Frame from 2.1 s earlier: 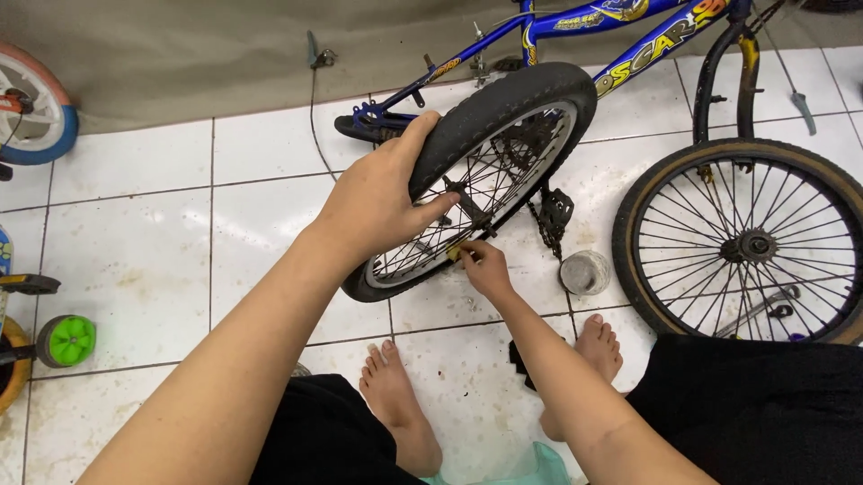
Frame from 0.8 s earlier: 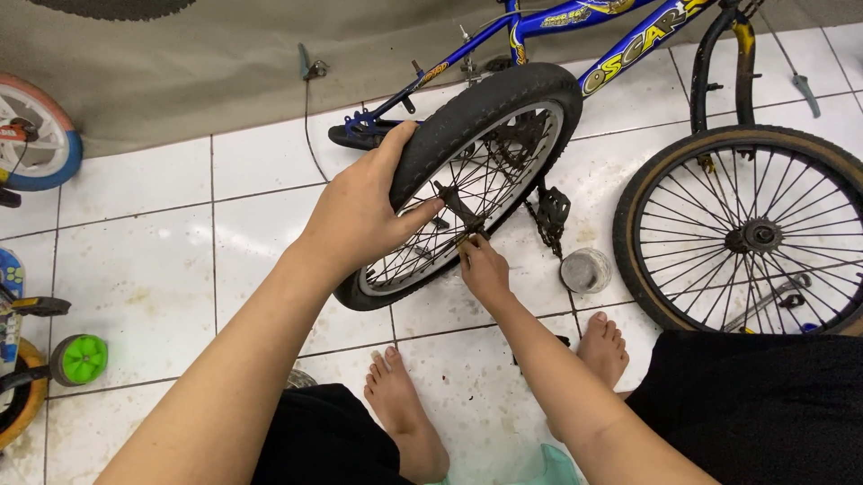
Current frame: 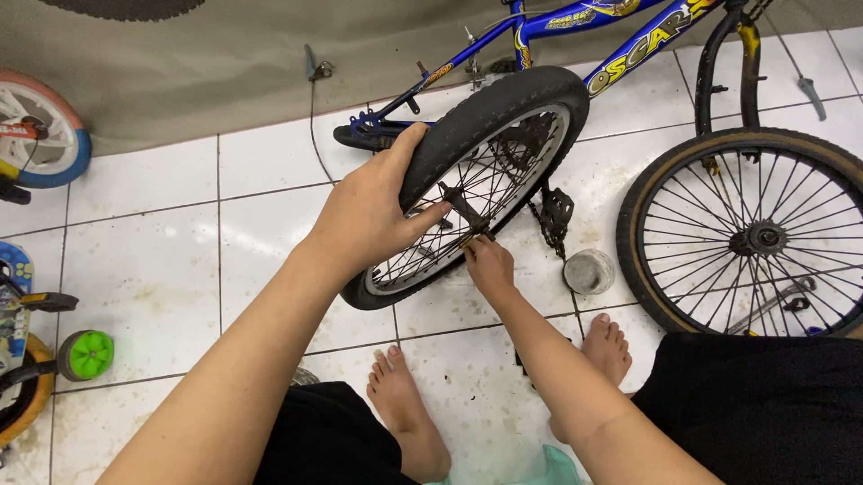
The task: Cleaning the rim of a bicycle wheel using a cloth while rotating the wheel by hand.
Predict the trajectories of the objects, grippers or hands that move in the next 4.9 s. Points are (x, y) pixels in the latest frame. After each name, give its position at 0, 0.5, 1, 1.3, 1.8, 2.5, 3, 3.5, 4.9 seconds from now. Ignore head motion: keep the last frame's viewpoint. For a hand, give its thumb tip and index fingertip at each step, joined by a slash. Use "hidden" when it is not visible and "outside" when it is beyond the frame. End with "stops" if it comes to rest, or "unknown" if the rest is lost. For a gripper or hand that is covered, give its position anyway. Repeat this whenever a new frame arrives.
small yellow sponge: (471, 244) (470, 243) (459, 256) (466, 253) (457, 257) (439, 268) (432, 269) (443, 269) (431, 278)
left hand: (441, 204)/(420, 127) (443, 209)/(421, 126) (446, 211)/(426, 125) (443, 208)/(423, 124) (442, 207)/(422, 123) (438, 200)/(422, 122) (441, 203)/(424, 123) (440, 203)/(423, 124) (432, 185)/(420, 120)
right hand: (467, 249)/(468, 249) (464, 250)/(462, 248) (455, 259)/(456, 255) (463, 255)/(464, 251) (456, 265)/(455, 260) (439, 275)/(436, 272) (432, 277)/(432, 272) (441, 270)/(439, 269) (430, 278)/(432, 275)

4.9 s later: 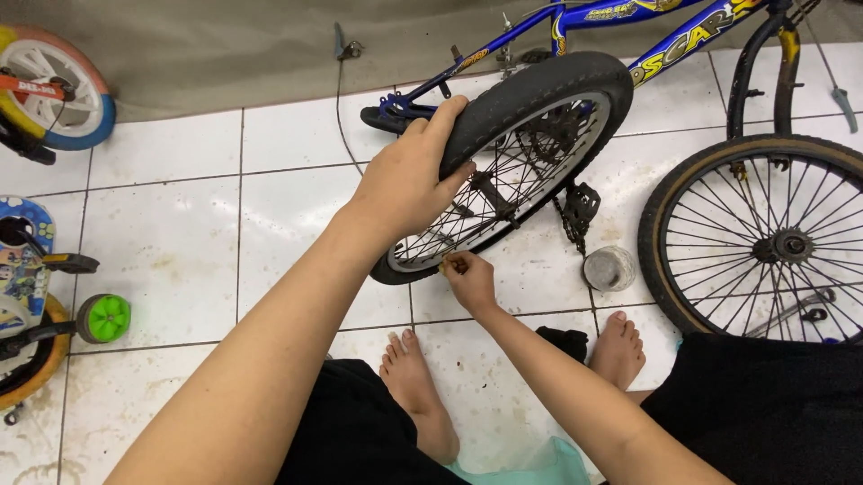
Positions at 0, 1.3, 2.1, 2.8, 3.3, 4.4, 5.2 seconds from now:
black-tired bicycle wheel with silver rim: (495, 187) (511, 268) (517, 271) (511, 276) (505, 272) (463, 252) (448, 229)
small yellow sponge: (446, 265) (597, 155) (593, 169) (567, 172) (511, 164) (563, 206) (530, 260)
left hand: (468, 168)/(460, 101) (496, 160)/(474, 147) (475, 157)/(463, 149) (484, 163)/(471, 148) (467, 169)/(453, 144) (423, 155)/(410, 122) (404, 130)/(394, 101)
right hand: (445, 266)/(447, 263) (594, 155)/(604, 143) (579, 177)/(584, 171) (567, 184)/(564, 174) (510, 180)/(506, 168) (563, 215)/(559, 209) (528, 267)/(526, 262)

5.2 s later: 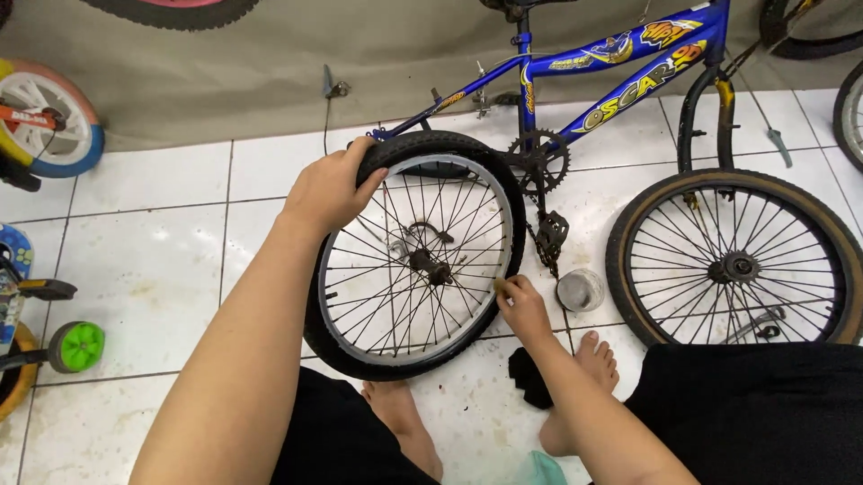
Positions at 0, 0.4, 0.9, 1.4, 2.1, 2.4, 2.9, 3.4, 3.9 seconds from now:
black-tired bicycle wheel with silver rim: (421, 260) (419, 260) (421, 253) (423, 253) (447, 251) (457, 241) (455, 238) (441, 239) (438, 234)
small yellow sponge: (500, 287) (481, 301) (483, 303) (485, 306) (571, 286) (578, 288) stops
black cloth: (529, 377) (529, 377) (529, 377) (529, 377) (529, 377) (532, 365) (502, 329) stops
left hand: (379, 172)/(370, 147) (386, 170)/(379, 142) (387, 164)/(375, 138) (385, 163)/(379, 137) (425, 160)/(418, 125) (437, 159)/(432, 119) (438, 184)/(424, 136) (420, 180)/(412, 128) (424, 184)/(414, 118)
right hand: (500, 294)/(498, 289) (481, 311)/(482, 307) (485, 315)/(482, 305) (486, 316)/(484, 306) (556, 284)/(570, 287) (508, 359)/(521, 341) (502, 287)/(503, 296) (496, 296)/(491, 294) (487, 298)/(491, 291)

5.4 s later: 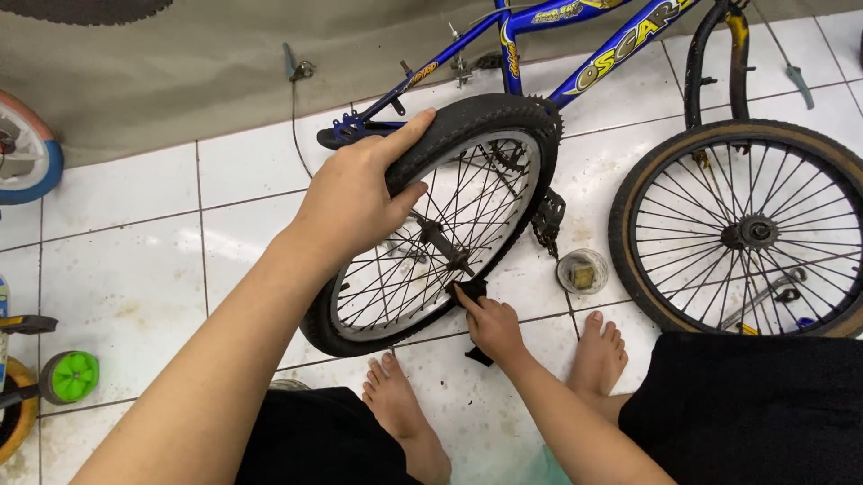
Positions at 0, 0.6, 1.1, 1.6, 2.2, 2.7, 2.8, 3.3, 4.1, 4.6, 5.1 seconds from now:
black cloth: (475, 317) (483, 337) (481, 338) (475, 327) (465, 326) (470, 323) (470, 323) (471, 323) (471, 325) (475, 325) (483, 318)
left hand: (417, 188)/(427, 114) (423, 199)/(435, 123) (430, 204)/(448, 131) (424, 204)/(445, 133) (422, 203)/(445, 130) (421, 204)/(442, 129) (422, 204)/(443, 130) (422, 207)/(445, 131) (426, 208)/(450, 132) (427, 208)/(454, 135) (424, 205)/(446, 135)
right hand: (473, 307)/(455, 288) (467, 305)/(453, 285) (466, 304)/(454, 286) (476, 297)/(473, 286) (466, 306)/(458, 287) (474, 310)/(459, 283) (475, 311)/(459, 284) (474, 310)/(460, 281) (469, 296)/(458, 275) (469, 293)/(457, 275) (490, 306)/(480, 291)

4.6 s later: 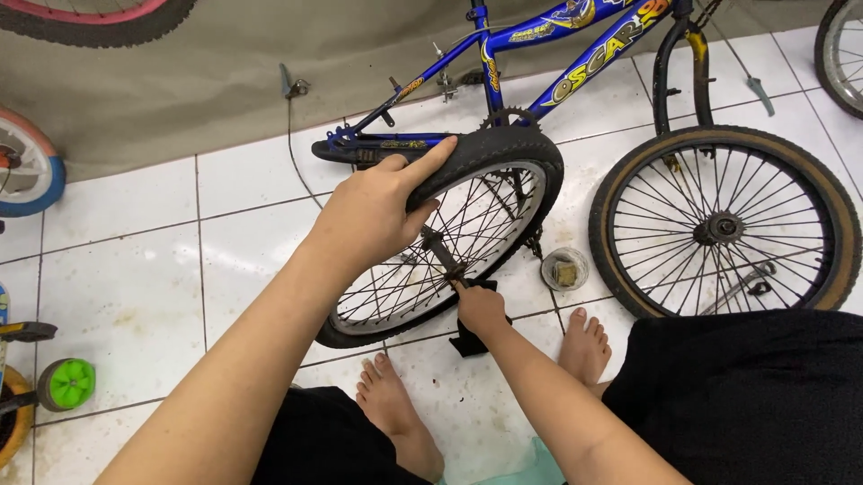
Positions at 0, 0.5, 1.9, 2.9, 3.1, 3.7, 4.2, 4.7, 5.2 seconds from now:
black-tired bicycle wheel with silver rim: (441, 247) (441, 246) (435, 245) (437, 245) (439, 247) (429, 246) (433, 246) (414, 257) (411, 257)
black cloth: (472, 325) (480, 317) (477, 313) (486, 318) (482, 309) (479, 314) (481, 312) (488, 296) (486, 300)
left hand: (428, 207)/(451, 139) (425, 204)/(444, 139) (425, 201)/(448, 132) (428, 203)/(449, 137) (428, 200)/(448, 136) (414, 193)/(431, 128) (418, 197)/(437, 129) (409, 202)/(429, 136) (423, 167)/(433, 130)
right hand: (465, 295)/(454, 278) (486, 306)/(476, 292) (473, 303)/(459, 281) (491, 314)/(472, 294) (481, 290)/(466, 265) (477, 291)/(461, 264) (482, 285)/(463, 262) (504, 264)/(504, 259) (459, 287)/(455, 280)

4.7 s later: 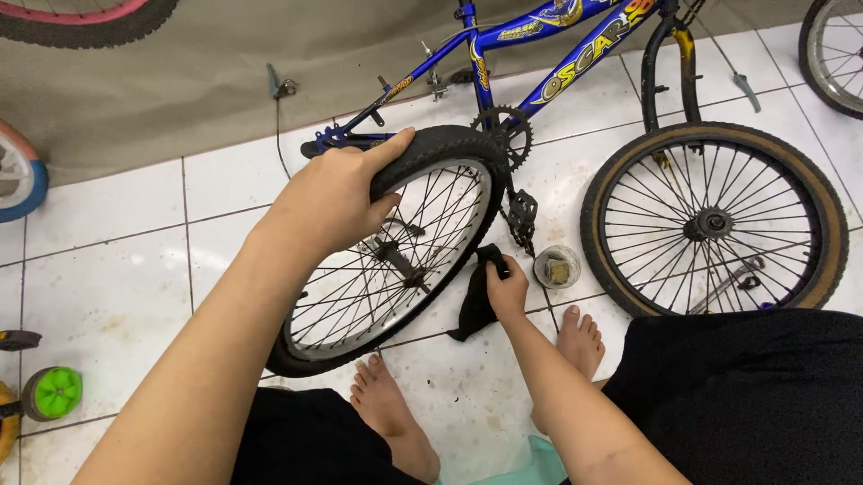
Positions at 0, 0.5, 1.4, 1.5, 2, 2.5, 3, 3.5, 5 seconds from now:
black cloth: (477, 294) (474, 298) (463, 301) (457, 302) (454, 311) (460, 307) (460, 299) (456, 302) (463, 292)
left hand: (389, 200)/(409, 134) (402, 164)/(413, 128) (401, 164)/(409, 129) (402, 162)/(411, 127) (401, 165)/(410, 128) (401, 167)/(411, 129) (403, 171)/(413, 132) (425, 182)/(436, 139) (424, 190)/(434, 145)
right hand: (493, 262)/(494, 257) (447, 286)/(443, 278) (449, 302)/(437, 282) (449, 308)/(437, 288) (457, 304)/(437, 290) (466, 292)/(450, 279) (464, 285)/(452, 267) (453, 286)/(443, 267) (458, 278)/(454, 247)

